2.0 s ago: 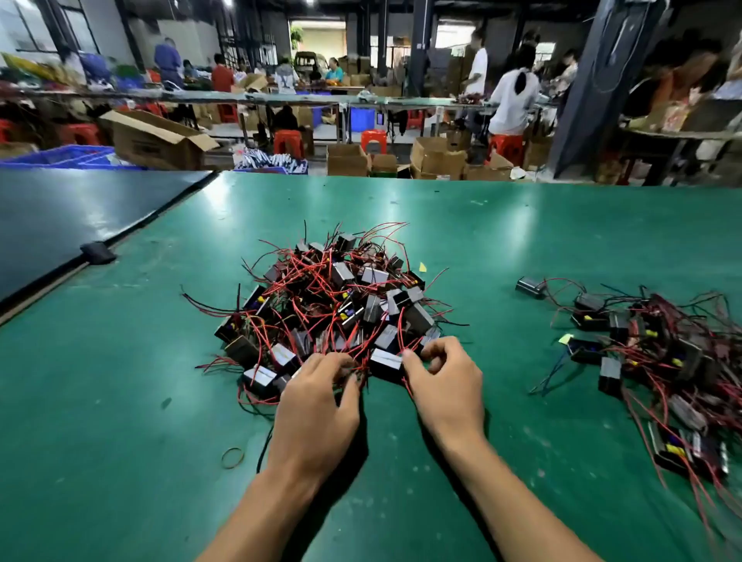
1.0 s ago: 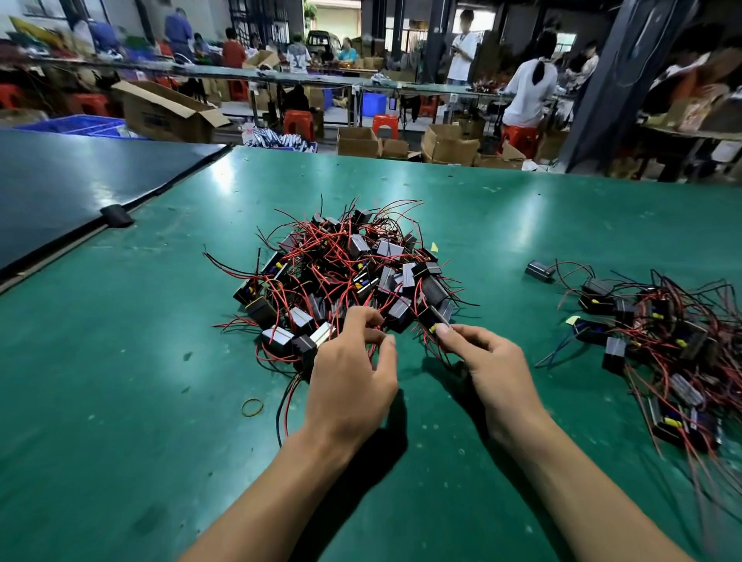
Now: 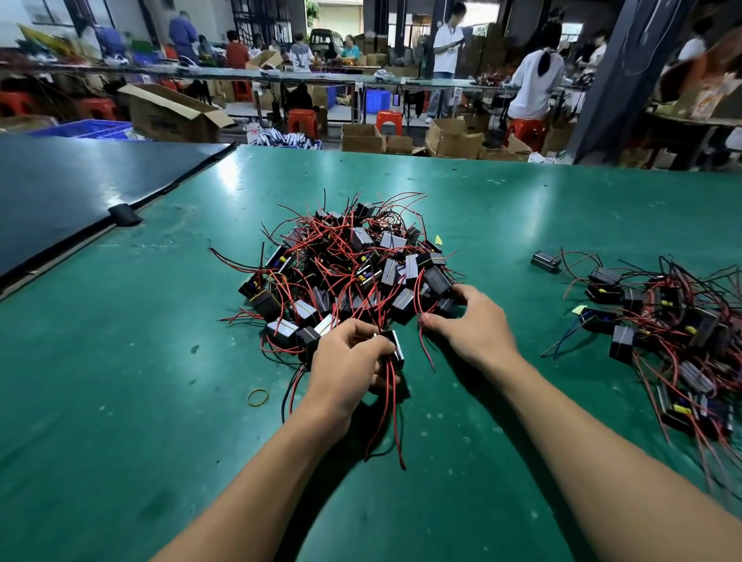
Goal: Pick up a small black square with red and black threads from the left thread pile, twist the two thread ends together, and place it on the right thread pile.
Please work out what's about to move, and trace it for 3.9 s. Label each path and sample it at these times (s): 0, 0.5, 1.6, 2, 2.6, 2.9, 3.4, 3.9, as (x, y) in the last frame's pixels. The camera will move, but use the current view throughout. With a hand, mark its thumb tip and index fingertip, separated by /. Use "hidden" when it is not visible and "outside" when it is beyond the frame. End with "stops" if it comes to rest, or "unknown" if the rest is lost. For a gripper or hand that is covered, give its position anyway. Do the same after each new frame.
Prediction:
small black module with red and black wires: (391, 350) (395, 350) (408, 390) (407, 391) (385, 372) (389, 398) stops
small black module with red and black wires: (444, 307) (479, 265) (452, 393) (450, 406) (508, 407) (499, 393) (484, 369) (468, 373)
left hand: (388, 348)/(383, 343) (396, 342)/(396, 338) (410, 359)/(410, 355) (409, 363)/(408, 363) (390, 341)/(401, 336) (401, 371)/(423, 367) (404, 360)/(411, 355) (416, 348)/(422, 339)
right hand: (422, 316)/(442, 292) (494, 247)/(469, 267) (465, 369)/(456, 353) (451, 419)/(441, 392) (486, 406)/(518, 393) (443, 372)/(445, 366) (453, 351)/(453, 361) (469, 338)/(462, 344)

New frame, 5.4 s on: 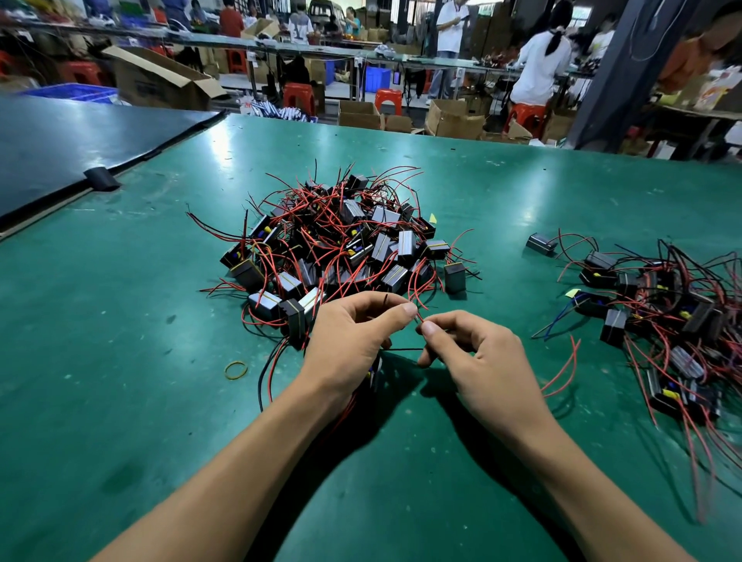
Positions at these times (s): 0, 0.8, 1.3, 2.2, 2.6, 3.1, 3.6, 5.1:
left hand: (413, 308)/(410, 309) (419, 329)/(419, 322) (422, 322)/(423, 319) (426, 335)/(416, 337) (420, 331)/(411, 338) (417, 335)/(412, 327) (402, 324)/(413, 320) (420, 321)/(424, 322)
right hand: (426, 324)/(420, 335) (426, 320)/(426, 333) (432, 317)/(426, 327) (425, 331)/(428, 345) (426, 326)/(433, 344) (426, 329)/(431, 348) (442, 319)/(442, 331) (426, 326)/(420, 320)

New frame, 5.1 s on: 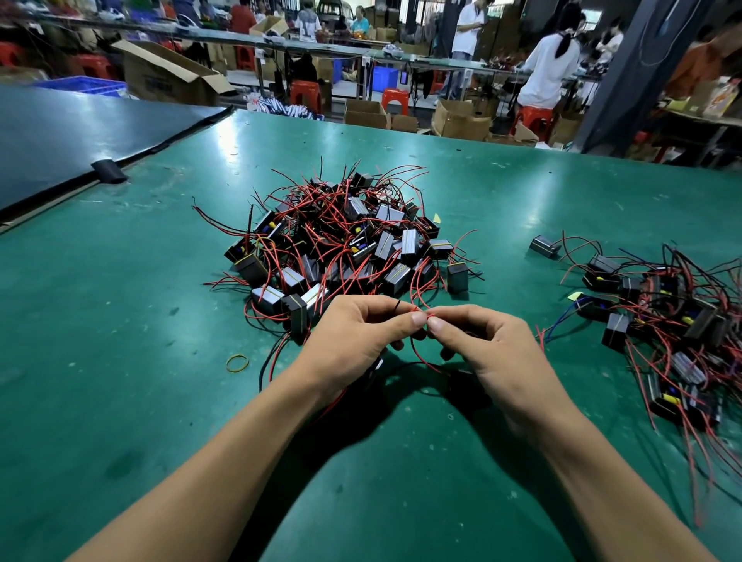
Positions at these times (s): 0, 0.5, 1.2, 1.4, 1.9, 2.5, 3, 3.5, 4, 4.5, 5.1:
left hand: (421, 319)/(425, 320) (398, 318)/(401, 308) (416, 317)/(419, 308) (409, 312)/(415, 306) (408, 302)/(417, 300) (412, 308)/(415, 307) (419, 321)/(424, 315) (417, 316)/(418, 315) (417, 321)/(420, 321) (420, 328)/(423, 326) (413, 323)/(417, 322)
right hand: (427, 324)/(421, 318) (499, 286)/(494, 291) (426, 331)/(419, 328) (425, 332)/(419, 331) (429, 331)/(425, 335) (426, 320)/(426, 304) (432, 317)/(434, 337) (430, 320)/(429, 319) (430, 329)/(426, 316) (429, 329)/(430, 330) (432, 332)/(424, 319)

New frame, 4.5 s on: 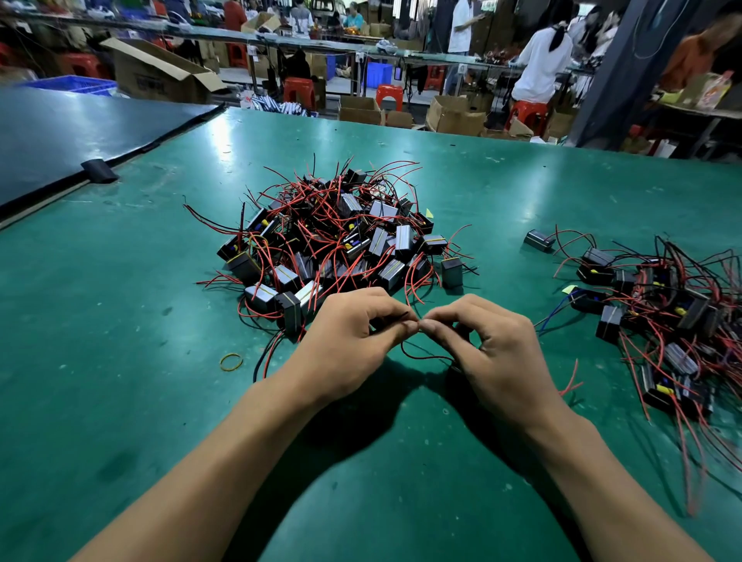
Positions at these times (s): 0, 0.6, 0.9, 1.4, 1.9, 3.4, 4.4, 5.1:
left hand: (413, 323)/(417, 321) (407, 318)/(410, 317) (410, 324)/(415, 324) (405, 318)/(410, 319) (408, 328)/(410, 330) (402, 310)/(402, 307) (400, 301)/(407, 290) (402, 304)/(399, 314)

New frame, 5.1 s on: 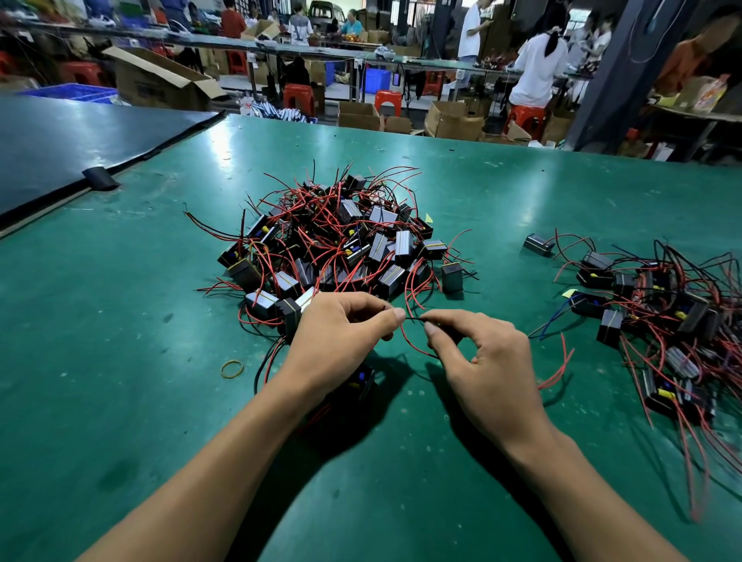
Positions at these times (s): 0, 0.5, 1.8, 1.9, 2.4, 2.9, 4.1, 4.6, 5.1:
small black module with red and black wires: (358, 382) (364, 388) (366, 381) (364, 378) (372, 382) (375, 380) hidden (374, 388) (374, 388)
left hand: (402, 310)/(400, 320) (400, 326)/(399, 341) (394, 313)/(402, 323) (393, 312)/(401, 310) (410, 320)/(412, 315) (415, 321)/(415, 316) (421, 333)/(422, 331) stops
right hand: (429, 328)/(421, 319) (432, 326)/(426, 321) (427, 330)/(422, 328) (435, 322)/(431, 323) (425, 325)/(424, 332) (426, 325)/(422, 338) (423, 324)/(431, 342) (425, 316)/(424, 334) (423, 328)/(422, 332)

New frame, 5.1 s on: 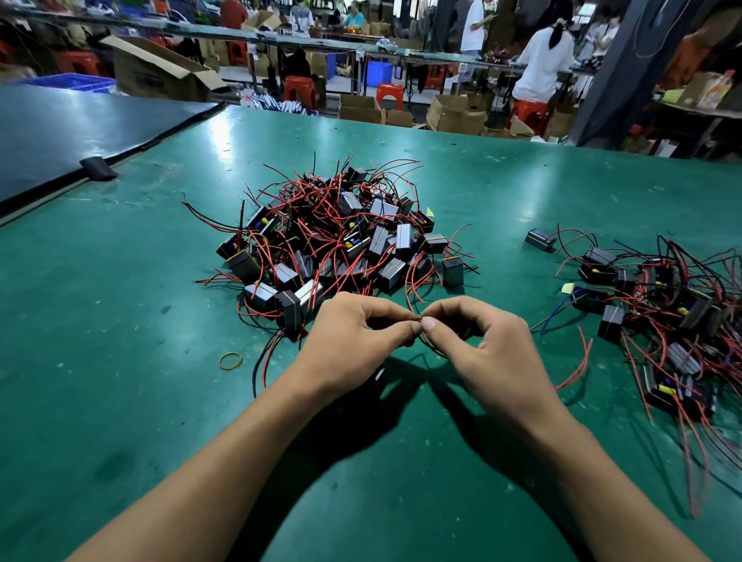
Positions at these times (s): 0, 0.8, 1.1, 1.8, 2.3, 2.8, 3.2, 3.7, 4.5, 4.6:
left hand: (420, 323)/(421, 325) (419, 332)/(424, 337) (418, 331)/(423, 334) (417, 328)/(421, 325) (413, 329)/(416, 328) (417, 334)/(420, 329) (423, 338)/(428, 332) (415, 330)/(420, 328) stops
right hand: (423, 321)/(422, 325) (420, 317)/(423, 330) (423, 323)/(422, 326) (426, 325)/(419, 318) (426, 328)/(421, 315) (424, 328)/(423, 334) (425, 330)/(426, 353) (426, 331)/(422, 327) (423, 324)/(426, 332) (422, 326)/(425, 321)

